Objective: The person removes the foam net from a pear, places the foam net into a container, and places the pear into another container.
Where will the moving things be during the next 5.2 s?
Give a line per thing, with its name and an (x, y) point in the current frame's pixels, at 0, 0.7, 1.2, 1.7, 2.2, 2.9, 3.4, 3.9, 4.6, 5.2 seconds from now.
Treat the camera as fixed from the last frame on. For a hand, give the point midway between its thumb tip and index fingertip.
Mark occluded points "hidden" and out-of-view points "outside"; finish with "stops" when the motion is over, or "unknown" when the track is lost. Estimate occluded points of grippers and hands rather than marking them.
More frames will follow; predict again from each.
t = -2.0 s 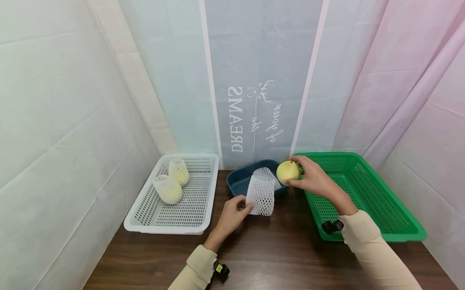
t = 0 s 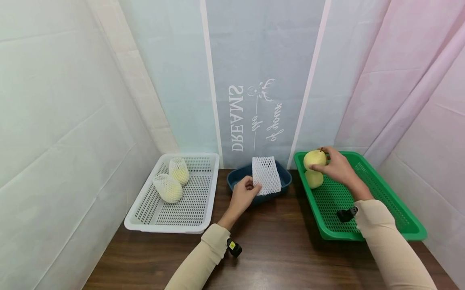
yellow pear: (315, 160) (323, 159) (332, 160) (334, 165) (333, 171) (330, 175) (330, 179) stops
right hand: (319, 158) (330, 155) (338, 156) (342, 161) (343, 168) (339, 174) (338, 176) (339, 176) (339, 170) (338, 165)

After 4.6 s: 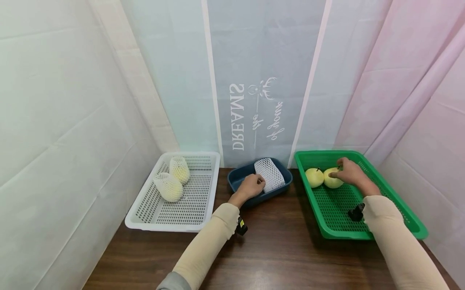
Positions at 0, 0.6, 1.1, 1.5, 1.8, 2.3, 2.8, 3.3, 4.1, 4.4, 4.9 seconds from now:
left hand: (269, 184) (270, 180) (272, 179) (272, 179) (272, 178) (268, 176) (263, 175) (258, 174) (243, 169) (238, 167) (231, 165)
right hand: (340, 169) (339, 164) (330, 163) (321, 164) (314, 167) (303, 170) (289, 172) (277, 175) (254, 182) (248, 184) (239, 182)

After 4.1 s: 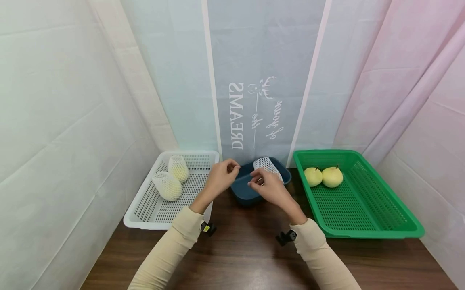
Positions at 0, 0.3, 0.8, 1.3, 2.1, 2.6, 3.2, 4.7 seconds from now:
left hand: (243, 169) (238, 166) (231, 164) (222, 161) (208, 160) (199, 158) (190, 157) (181, 167)
right hand: (253, 181) (247, 183) (238, 182) (226, 183) (219, 185) (215, 185) (215, 186) (214, 189)

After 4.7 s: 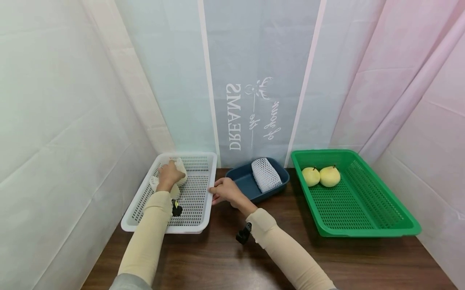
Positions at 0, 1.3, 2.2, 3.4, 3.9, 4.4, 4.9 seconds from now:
pear in white foam net: (180, 172) (186, 171) (189, 168) (194, 165) (197, 163) (200, 162) (203, 161)
left hand: (179, 169) (185, 175) (189, 170) (195, 166) (199, 165) (202, 164) (206, 162)

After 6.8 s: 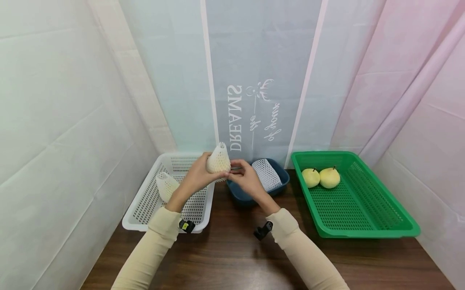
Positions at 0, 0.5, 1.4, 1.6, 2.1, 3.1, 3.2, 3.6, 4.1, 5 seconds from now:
pear in white foam net: (219, 162) (222, 165) (233, 169) (235, 171) (241, 177) (253, 194) (253, 196) (255, 204) (256, 215) (257, 220)
left hand: (224, 164) (228, 167) (236, 172) (240, 174) (244, 180) (256, 197) (257, 199) (259, 208) (260, 219) (261, 223)
right hand: (230, 169) (234, 171) (245, 175) (248, 177) (255, 181) (267, 199) (268, 200) (269, 209) (270, 220) (271, 227)

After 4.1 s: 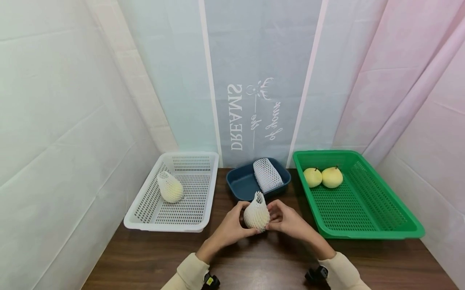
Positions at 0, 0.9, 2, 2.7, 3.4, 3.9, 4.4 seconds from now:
pear in white foam net: (256, 215) (257, 220) (257, 221) (258, 222) (256, 222) stops
left hand: (260, 219) (262, 223) (261, 225) (261, 225) (260, 226) (258, 228) (257, 229)
right hand: (270, 220) (272, 226) (266, 205) (264, 214) (261, 220) (263, 222) (260, 224)

